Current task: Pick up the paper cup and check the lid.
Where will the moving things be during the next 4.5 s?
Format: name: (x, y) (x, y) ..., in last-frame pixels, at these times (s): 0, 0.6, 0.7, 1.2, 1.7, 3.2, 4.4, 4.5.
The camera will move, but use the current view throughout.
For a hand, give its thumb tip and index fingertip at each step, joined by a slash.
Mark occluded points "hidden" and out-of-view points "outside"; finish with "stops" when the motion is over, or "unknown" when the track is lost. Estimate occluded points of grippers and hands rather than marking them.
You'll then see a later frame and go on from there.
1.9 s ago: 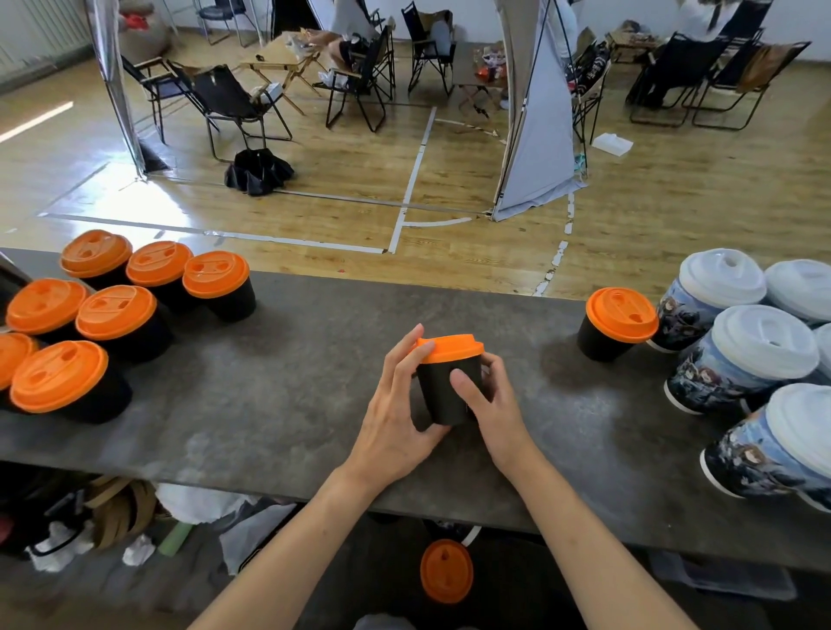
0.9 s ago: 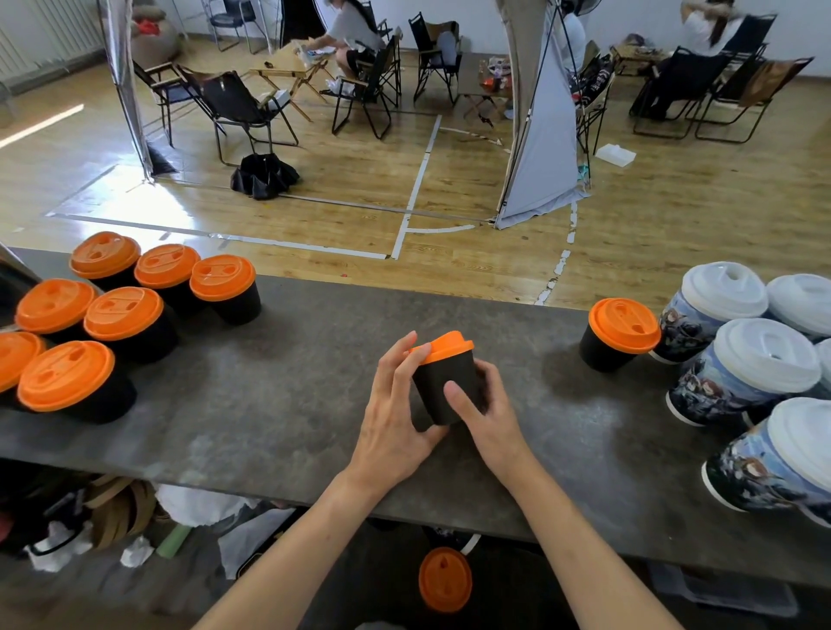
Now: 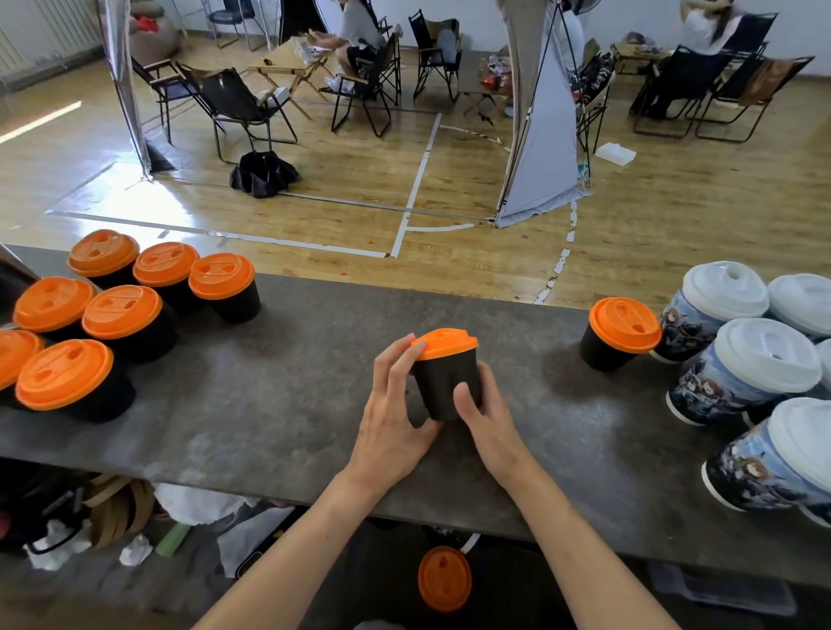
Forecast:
left hand: (445, 408)/(419, 339) (451, 411)/(423, 342) (454, 409)/(420, 340) (444, 408)/(422, 341) (447, 407)/(427, 342) (448, 415)/(427, 348) (452, 415)/(437, 353) (452, 415)/(439, 352)
right hand: (448, 379)/(446, 360) (436, 392)/(446, 365) (446, 383)/(440, 368) (441, 383)/(444, 364) (443, 381)/(445, 362) (453, 381)/(452, 364) (453, 380)/(453, 356) (439, 393)/(455, 360)

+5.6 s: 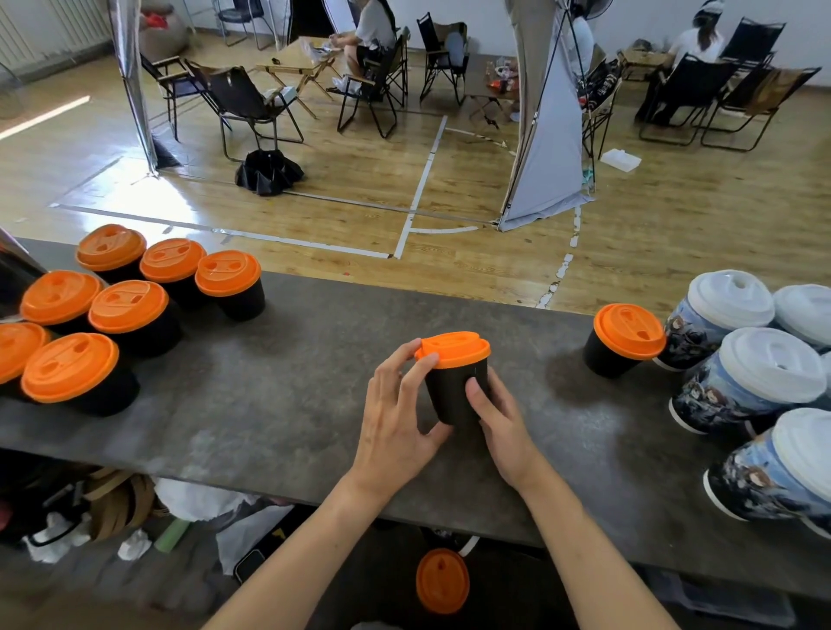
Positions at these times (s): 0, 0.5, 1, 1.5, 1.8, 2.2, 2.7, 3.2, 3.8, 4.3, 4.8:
black paper cup with orange lid: (456, 374) (469, 363) (467, 348) (458, 372) (470, 379) (559, 384) (625, 400) stops
left hand: (450, 410)/(429, 351) (470, 416)/(428, 352) (471, 425)/(427, 337) (433, 408)/(417, 337) (419, 412)/(447, 355) (438, 417)/(456, 375) (467, 423)/(467, 398) (442, 401)/(445, 383) (319, 353)/(302, 324) (247, 301)/(235, 246) (260, 308)/(244, 248)
right hand: (458, 377)/(451, 357) (457, 387)/(477, 356) (443, 368)/(496, 323) (434, 408)/(478, 355) (443, 409)/(484, 364) (521, 400)/(583, 374) (587, 411)/(662, 404) (493, 408)/(511, 385) (381, 399)/(398, 361) stops

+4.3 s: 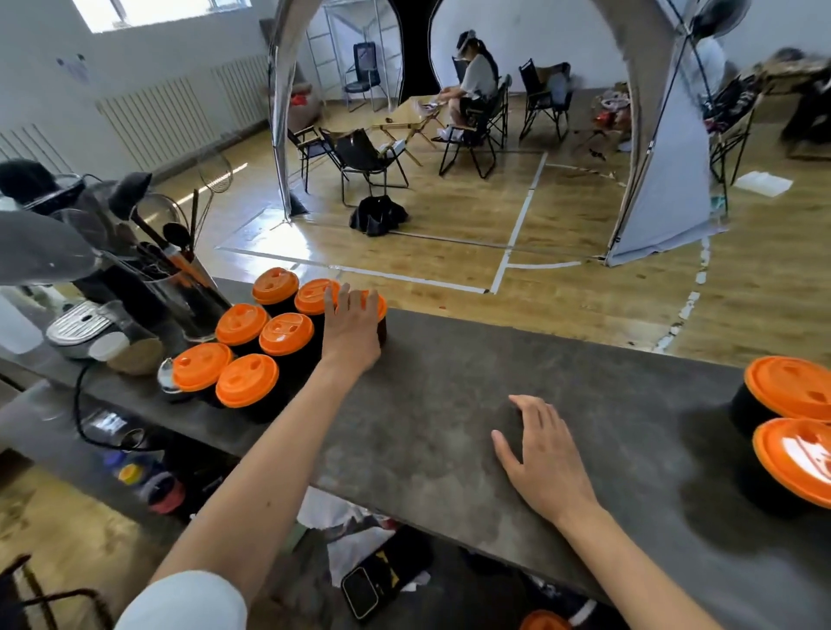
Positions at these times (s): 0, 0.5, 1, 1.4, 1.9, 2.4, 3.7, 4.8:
black paper cup with orange lid: (371, 318) (374, 324) (539, 402) (580, 420) (567, 419) (561, 417) (571, 419) (565, 403)
left hand: (374, 334)/(368, 286) (385, 341)/(375, 288) (545, 421)/(531, 362) (570, 451)/(555, 377) (572, 437)/(545, 377) (575, 437)/(544, 380) (544, 399)/(552, 387) (542, 398)/(538, 372)
right hand: (496, 432)/(511, 400) (497, 433)/(508, 404) (560, 401)/(555, 390) (580, 417)/(582, 402) (584, 419)/(565, 397) (569, 422)/(572, 393) (599, 408)/(579, 400) (585, 413)/(574, 394)

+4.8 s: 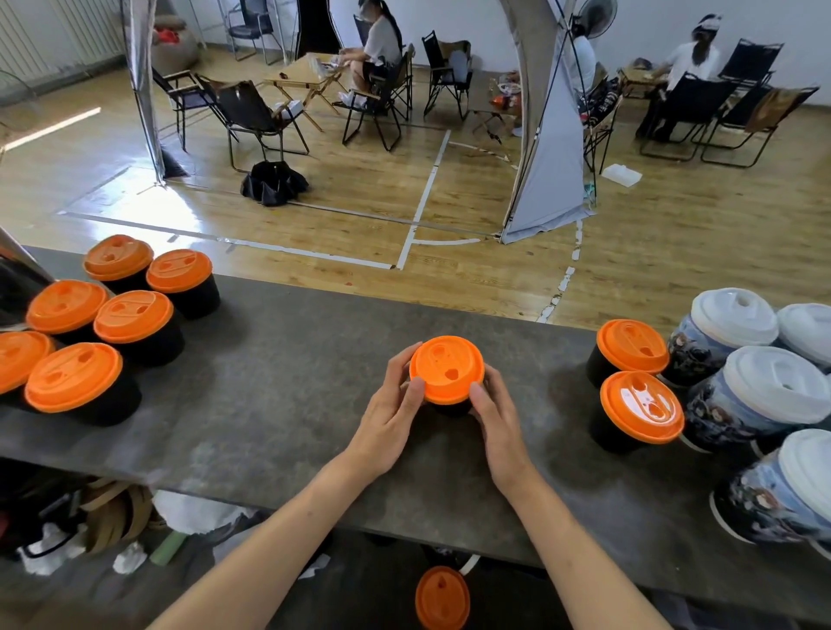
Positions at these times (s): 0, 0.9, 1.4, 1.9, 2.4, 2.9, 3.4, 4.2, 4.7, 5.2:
black paper cup with orange lid: (447, 374) (438, 383) (444, 385) (437, 384) (436, 382) (439, 383) (440, 392) (439, 384) (435, 386) (433, 381)
left hand: (425, 370)/(424, 345) (402, 365)/(435, 369) (410, 364)/(437, 381) (430, 380)/(425, 343) (437, 385)/(426, 347) (437, 388)/(428, 354) (438, 390)/(429, 346) (443, 393)/(428, 350) (437, 388)/(424, 346) (441, 386)/(421, 345)
right hand: (465, 382)/(458, 364) (459, 384)/(451, 371) (474, 376)/(446, 376) (448, 388)/(446, 368) (446, 388)/(445, 366) (446, 394)/(450, 371) (460, 382)/(454, 380) (447, 390)/(446, 370) (450, 391)/(444, 370) (448, 384)/(447, 363)

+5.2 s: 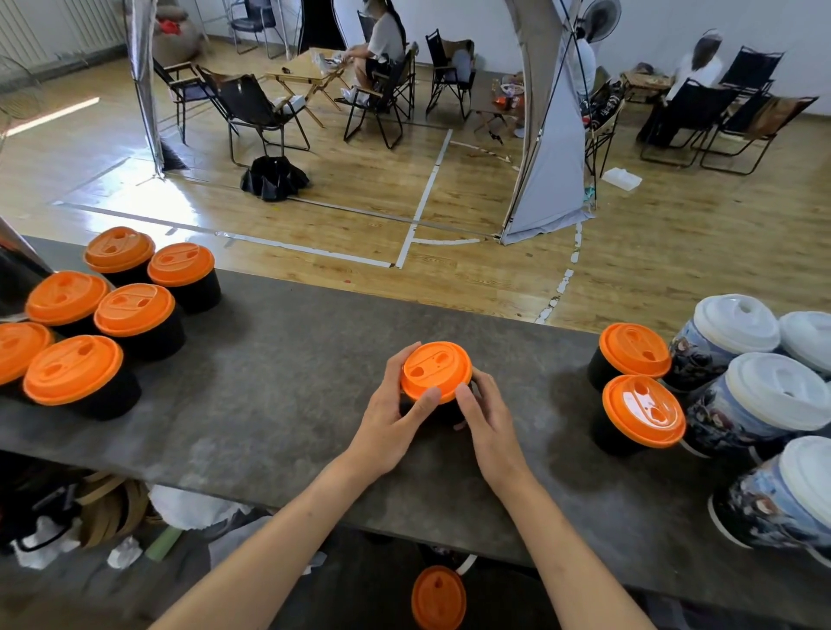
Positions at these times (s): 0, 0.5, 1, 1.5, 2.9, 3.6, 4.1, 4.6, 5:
black paper cup with orange lid: (436, 381) (438, 383) (445, 385) (438, 383) (460, 362) (612, 484) (657, 499) stops
left hand: (445, 386)/(424, 345) (452, 396)/(425, 342) (449, 393)/(430, 343) (451, 397)/(426, 344) (418, 374)/(433, 370) (475, 446)/(480, 426) (475, 447)/(477, 435) (404, 409)/(408, 386) (227, 388)/(188, 361)
right hand: (453, 384)/(451, 363) (451, 390)/(452, 367) (462, 387)/(445, 369) (458, 385)/(450, 371) (439, 385)/(484, 339) (567, 505)/(647, 472) (609, 514)/(726, 491) (409, 401)/(423, 363) (342, 420)/(359, 372)

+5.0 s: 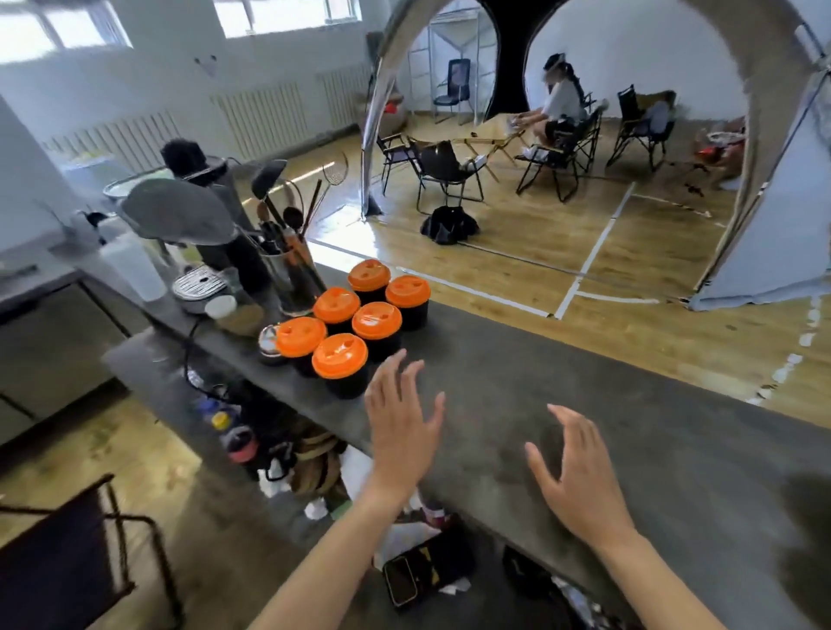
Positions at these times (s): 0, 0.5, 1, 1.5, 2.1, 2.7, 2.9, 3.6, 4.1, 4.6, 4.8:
black paper cup with orange lid: (343, 365) (365, 366) (612, 440) (640, 443) (663, 452) (669, 459) stops
left hand: (440, 396)/(419, 367) (387, 380)/(367, 359) (615, 439)/(583, 396) (639, 443)/(619, 413) (658, 467)/(625, 399) (650, 494)/(642, 414) stops
right hand: (530, 451)/(551, 411) (537, 458)/(554, 419) (585, 466)/(624, 412) (628, 455)/(646, 421) (702, 435)/(653, 422) (709, 432)/(656, 424) (710, 440)/(656, 428) (703, 441)/(657, 431) (711, 437)/(658, 425) (698, 434)/(652, 430) (702, 435)/(652, 428)

